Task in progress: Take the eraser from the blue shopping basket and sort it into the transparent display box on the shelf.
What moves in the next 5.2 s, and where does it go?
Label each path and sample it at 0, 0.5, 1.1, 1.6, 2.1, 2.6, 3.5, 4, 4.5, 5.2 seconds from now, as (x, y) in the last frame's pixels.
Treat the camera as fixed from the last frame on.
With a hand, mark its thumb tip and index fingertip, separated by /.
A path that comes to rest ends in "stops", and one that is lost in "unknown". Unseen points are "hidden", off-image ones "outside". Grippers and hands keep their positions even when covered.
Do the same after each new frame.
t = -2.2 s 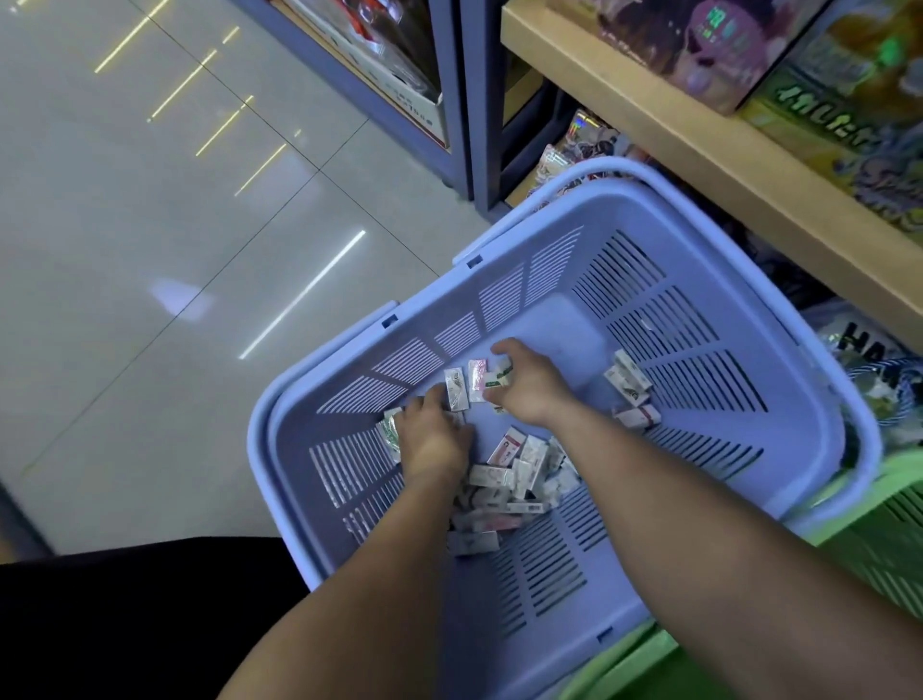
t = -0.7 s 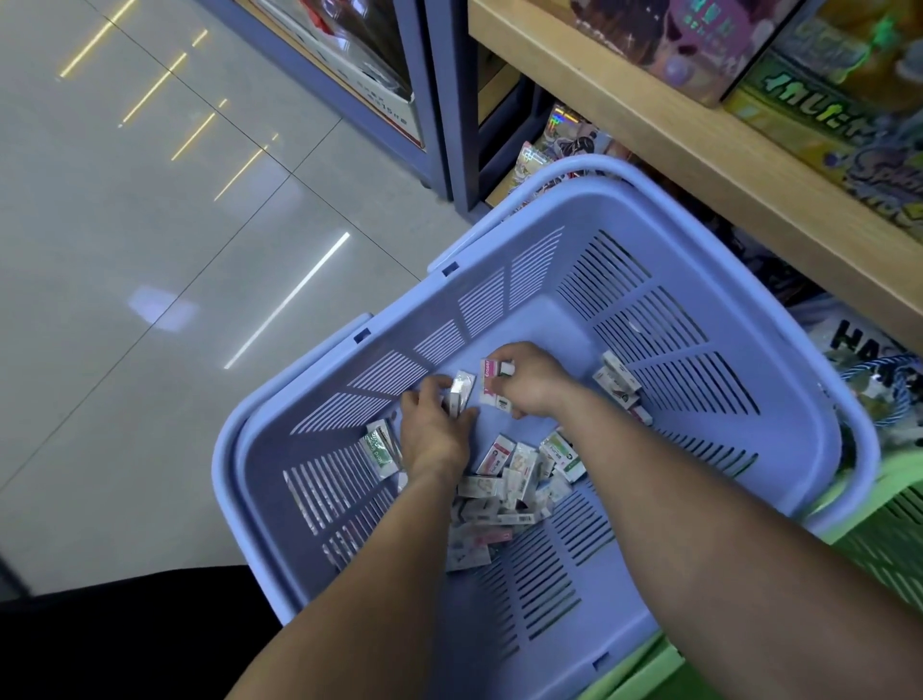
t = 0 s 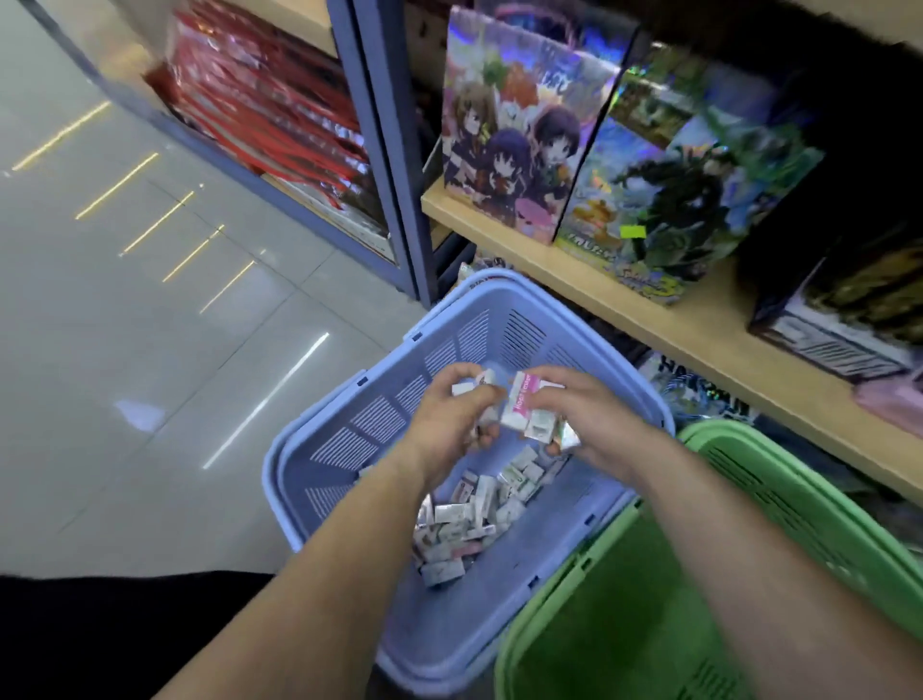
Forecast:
white eraser with green stripe: (567, 433) (814, 657) (835, 542) (816, 543) (797, 503) (865, 503) hidden hidden hidden hidden
white eraser with green stripe: (541, 421) (771, 585) (752, 473) (728, 479) (697, 448) (777, 487) hidden hidden hidden hidden
white eraser with pink label: (521, 398) (723, 543) (702, 461) (690, 485) (656, 440) (733, 460) hidden hidden hidden hidden
left hand: (505, 395)/(491, 377) (782, 561)/(696, 515) (722, 465)/(713, 420) (752, 437)/(722, 410) (736, 432)/(721, 400) (827, 481)/(808, 437) unknown
right hand: (521, 401)/(509, 387) (734, 586)/(685, 507) (759, 495)/(762, 458) (733, 474)/(738, 449) (786, 482)/(762, 409) (853, 506)/(819, 456) unknown

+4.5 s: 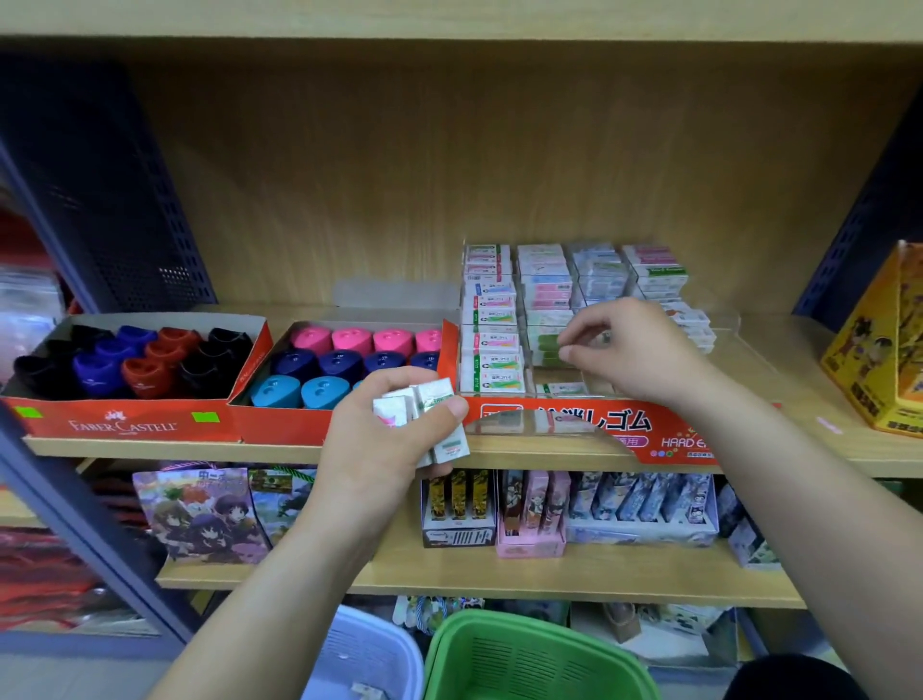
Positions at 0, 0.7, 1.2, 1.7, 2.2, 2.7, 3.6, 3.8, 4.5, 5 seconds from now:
white eraser with green stripe: (443, 420) (466, 406) (489, 400) (575, 344) (554, 359) (552, 363) hidden hidden (559, 382) (559, 382)
white eraser with pink label: (412, 414) (419, 419) (425, 422) (431, 426) (428, 417) (428, 419) (473, 417) (477, 426) (619, 319) (621, 324)
white eraser with dark print: hidden hidden hidden hidden hidden hidden (412, 428) (405, 428) (447, 432) (448, 420)
white eraser with pink label: hidden hidden hidden hidden hidden hidden (387, 425) (382, 421) (422, 420) (414, 404)
left hand: (464, 403)/(445, 380) (454, 407)/(437, 380) (457, 409)/(445, 386) (453, 431)/(449, 396) (451, 424)/(447, 388) (451, 427)/(444, 393) (460, 429)/(448, 377) (454, 422)/(438, 380) (476, 417)/(471, 406) (491, 382)/(472, 362)
right hand: (562, 350)/(557, 350) (476, 419)/(463, 392) (496, 432)/(498, 408) (585, 343)/(591, 322) (549, 354)/(563, 349) (554, 346)/(577, 358) (486, 405)/(473, 373) (492, 426)/(487, 408) (641, 301)/(634, 297) (573, 337)/(560, 335)

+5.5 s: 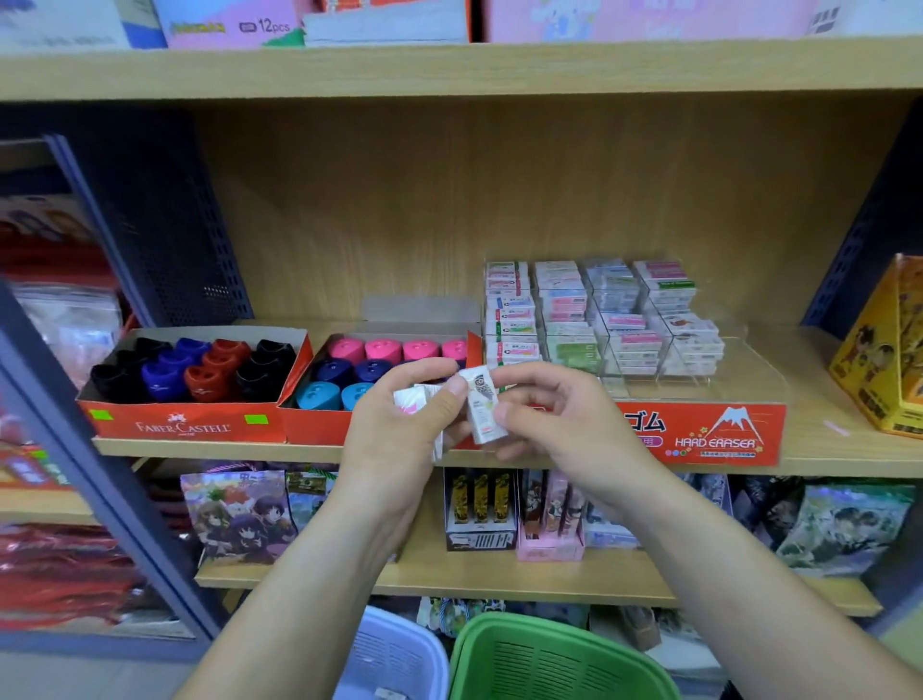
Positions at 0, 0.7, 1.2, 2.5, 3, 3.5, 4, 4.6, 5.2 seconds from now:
white eraser with dark print: (482, 404) (645, 380) (685, 301) (727, 308) hidden hidden hidden hidden hidden
white eraser with pink label: (414, 401) (475, 431) (542, 354) (603, 339) (673, 307) (630, 325) hidden hidden (635, 334)
white eraser with green picture: hidden hidden (515, 355) (547, 344) (520, 344) (532, 339) (559, 335) (599, 340) (685, 281)
left hand: (466, 381)/(459, 368) (503, 433)/(514, 438) (559, 348)/(551, 313) (585, 346)/(573, 321) (518, 349)/(531, 315) (536, 346)/(533, 322) (561, 344)/(556, 316) (530, 363)/(521, 326) (545, 366)/(532, 339)
right hand: (494, 411)/(482, 382) (661, 387)/(650, 356) (695, 292)/(707, 285) (616, 328)/(610, 332) (680, 307)/(660, 291) (633, 314)/(623, 316) (579, 328)/(566, 313) (618, 335)/(618, 325) (709, 270)/(708, 261)

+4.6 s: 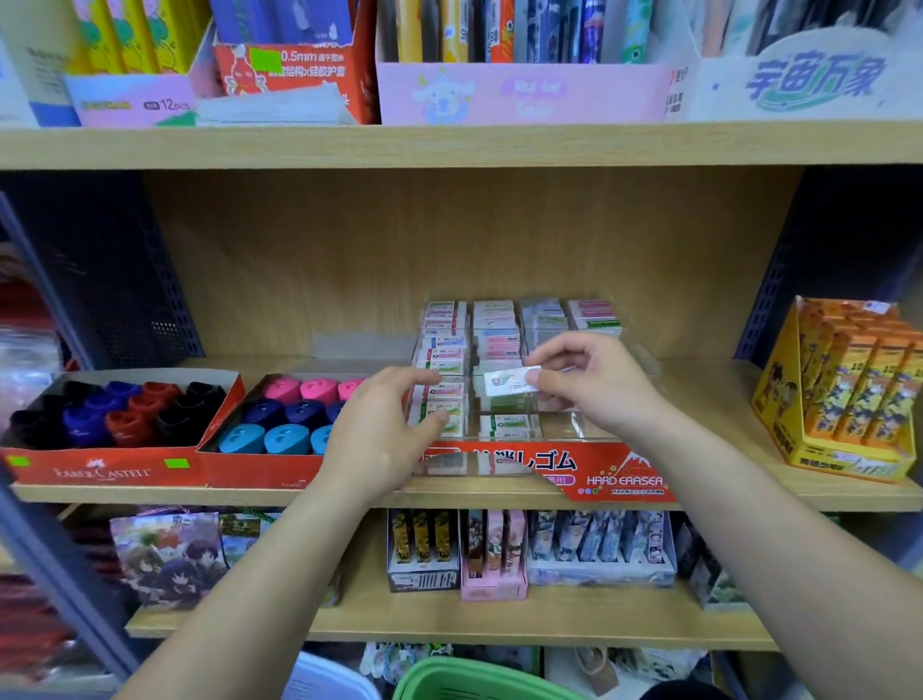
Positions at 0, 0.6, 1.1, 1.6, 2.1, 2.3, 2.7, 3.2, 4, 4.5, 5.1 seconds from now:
white eraser with green picture: (512, 381) (601, 322) (601, 338) (599, 339) (602, 348) (602, 348) (602, 348) hidden hidden hidden hidden
left hand: (444, 405)/(438, 368) (461, 407)/(453, 380) (508, 390)/(488, 354) (502, 390)/(488, 351) (502, 391)/(488, 352) (477, 386)/(473, 350) outside outside outside outside outside
right hand: (528, 377)/(528, 367) (622, 313)/(621, 304) (614, 329)/(621, 324) (612, 333)/(607, 327) (607, 339)/(608, 337) (553, 378)/(553, 369) (269, 657)/(281, 634) outside outside outside outside

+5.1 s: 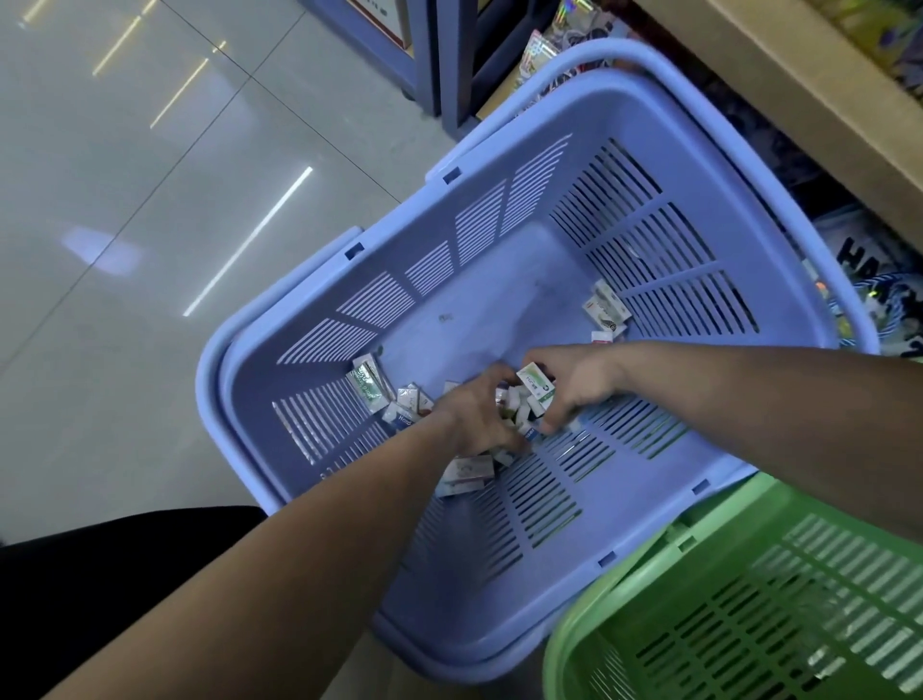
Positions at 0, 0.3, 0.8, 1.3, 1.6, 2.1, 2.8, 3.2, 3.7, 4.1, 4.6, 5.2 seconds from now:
bunch of small wrapped erasers: (522, 401) (521, 393) (520, 310) hidden outside (788, 488) (740, 436) (759, 458) (792, 473) (807, 453) (877, 490) (877, 496)
left hand: (532, 456)/(517, 381) (530, 432)/(516, 380) (534, 328)/(506, 296) outside/(734, 457) outside/(851, 460) (801, 428)/(715, 377) (690, 438)/(696, 369) (675, 444)/(720, 417) (710, 422)/(749, 424) (678, 462)/(729, 406) (749, 450)/(752, 391) (794, 461)/(699, 409)
right hand: (544, 431)/(529, 388) (536, 400)/(526, 384) (561, 305)/(543, 273) outside outside (753, 452)/(774, 313) (749, 383)/(724, 306) (757, 397)/(699, 329) (698, 436)/(694, 347) (709, 419)/(739, 347) (743, 449)/(744, 366) (708, 442)/(726, 368)

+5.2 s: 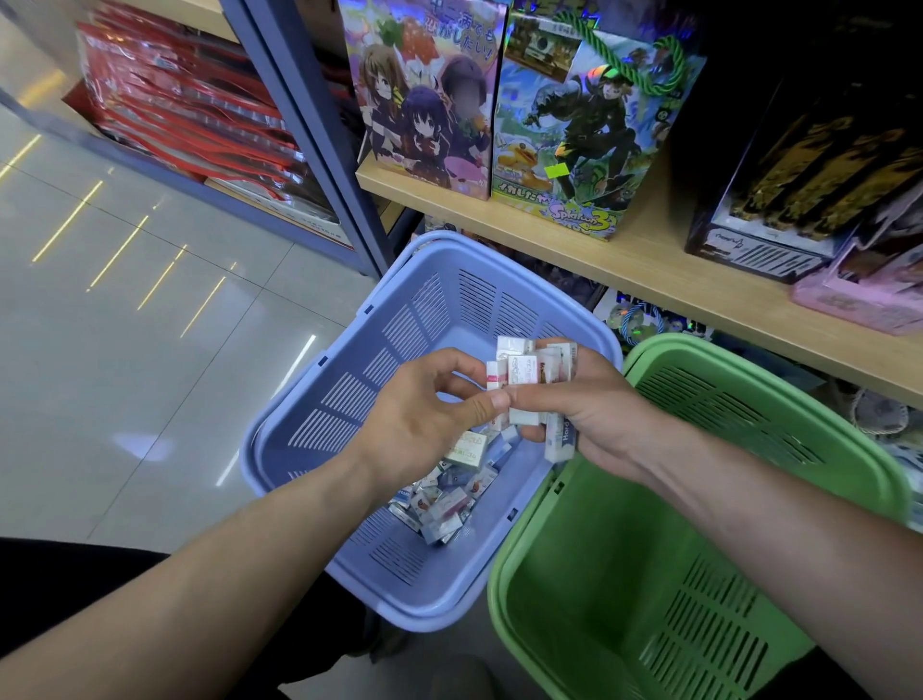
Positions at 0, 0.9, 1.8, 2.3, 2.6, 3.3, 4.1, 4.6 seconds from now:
bunch of small wrapped erasers: (529, 390) (535, 381) (505, 386) (493, 375) (488, 372) (488, 384) (491, 366) (640, 337)
white wrapped eraser: hidden hidden hidden hidden hidden (511, 383) (527, 374) (753, 381)
left hand: (511, 390)/(492, 387) (464, 377)/(473, 349) (483, 372)/(478, 360) (505, 375)/(475, 347) (498, 376)/(470, 346) (494, 380)/(472, 359) (528, 353)/(506, 337) (706, 343)/(672, 317)
right hand: (495, 400)/(506, 367) (504, 384)/(519, 361) (480, 399)/(479, 373) (484, 404)/(476, 369) (483, 398)/(484, 368) (483, 392)/(504, 379) (535, 362)/(526, 342) (759, 359)/(749, 332)

